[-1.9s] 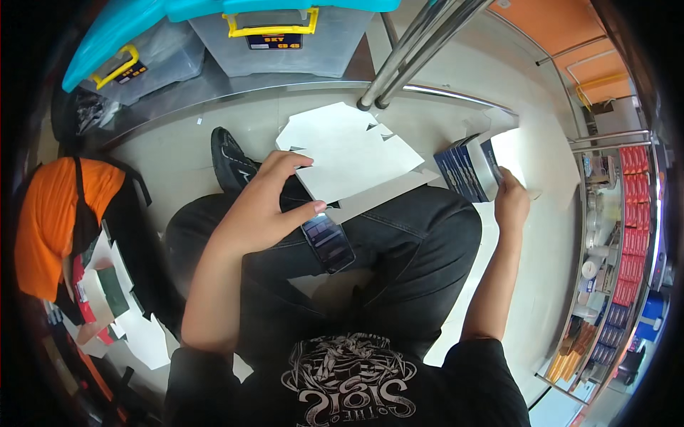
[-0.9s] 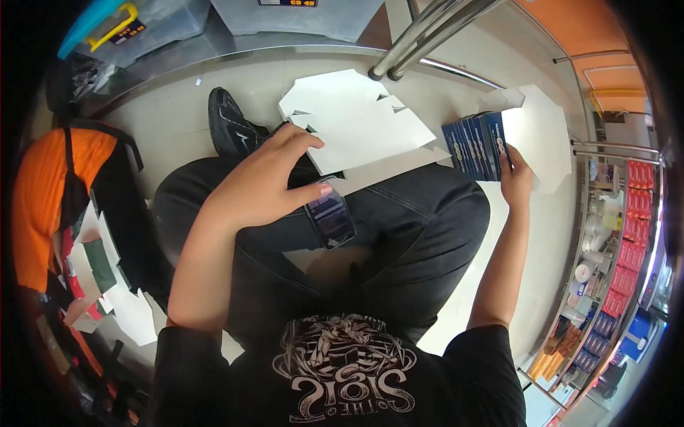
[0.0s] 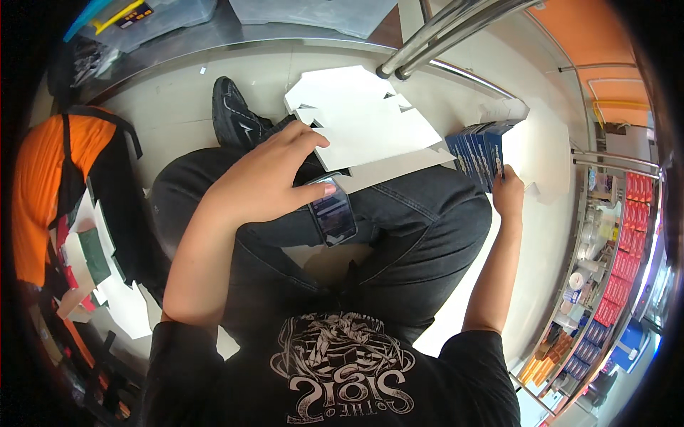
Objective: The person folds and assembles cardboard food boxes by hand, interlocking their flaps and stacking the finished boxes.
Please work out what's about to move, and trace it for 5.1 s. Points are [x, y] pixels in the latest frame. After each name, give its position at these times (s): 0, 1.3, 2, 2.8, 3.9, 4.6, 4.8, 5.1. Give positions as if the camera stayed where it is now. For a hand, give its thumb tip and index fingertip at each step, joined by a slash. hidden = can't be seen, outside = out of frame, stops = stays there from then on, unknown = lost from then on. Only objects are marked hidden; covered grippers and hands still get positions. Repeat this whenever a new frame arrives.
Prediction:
blue and white cardboard food box: [498, 153] [545, 186] [519, 198] [522, 193] hidden hidden hidden hidden
stack of nested blue food boxes: [473, 157] [423, 166] [414, 173] [414, 164] [341, 230] [180, 382] [190, 416] outside
left hand: [322, 186]/[325, 141] [331, 220]/[334, 111] [302, 162]/[328, 105] [300, 171]/[304, 82] [216, 267]/[195, 109] [179, 413]/[80, 296] [176, 425]/[77, 317] [177, 422]/[82, 316]
right hand: [497, 169]/[501, 166] [443, 254]/[468, 213] [502, 173]/[525, 147] [511, 181]/[525, 168] [515, 239]/[548, 178] unknown

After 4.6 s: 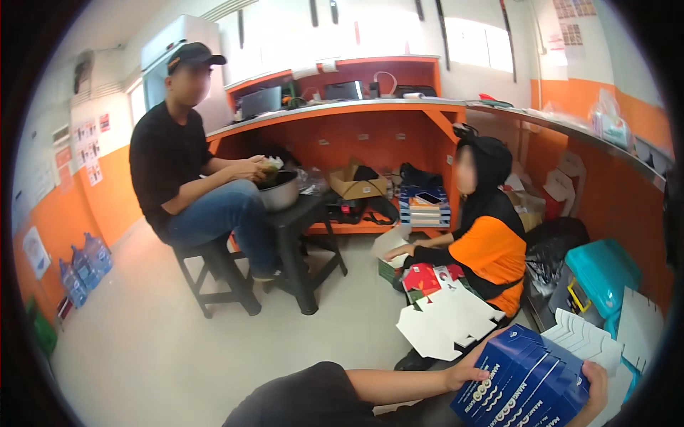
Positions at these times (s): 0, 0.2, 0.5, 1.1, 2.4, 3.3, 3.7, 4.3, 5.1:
stack of nested blue food boxes: [526, 379] [524, 380] [523, 388] [525, 391] [530, 401] [530, 401] [528, 398] [520, 376] [523, 385]
left hand: [486, 371]/[511, 327] [482, 367]/[509, 324] [483, 368]/[513, 329] [485, 375]/[515, 331] [494, 373]/[521, 349] [508, 374]/[530, 338] [508, 377]/[525, 334] [468, 377]/[483, 327] [474, 372]/[498, 342]
right hand: [586, 379]/[589, 362] [585, 378]/[593, 357] [583, 389]/[598, 362] [593, 384]/[600, 358] [584, 385]/[593, 386] outside/[590, 400] [576, 398]/[581, 391] [589, 392]/[575, 388] [569, 398]/[560, 394]

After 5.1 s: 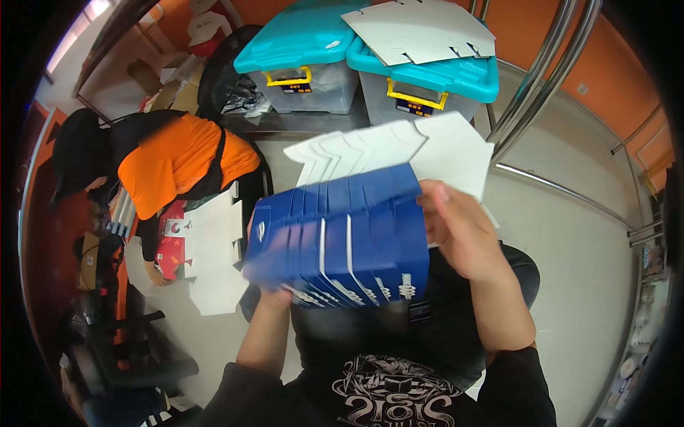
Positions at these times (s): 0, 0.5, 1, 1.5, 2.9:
stack of nested blue food boxes: [342, 237] [362, 238] [397, 245] [395, 247] [388, 210]
left hand: [283, 289]/[270, 222] [280, 222]/[319, 206] [342, 273]/[330, 194] [346, 270]/[329, 193] [328, 209]/[354, 202]
right hand: [425, 192]/[405, 193] [477, 203]/[473, 194] [455, 286]/[431, 240] [455, 266]/[419, 237] [443, 255]/[454, 220]

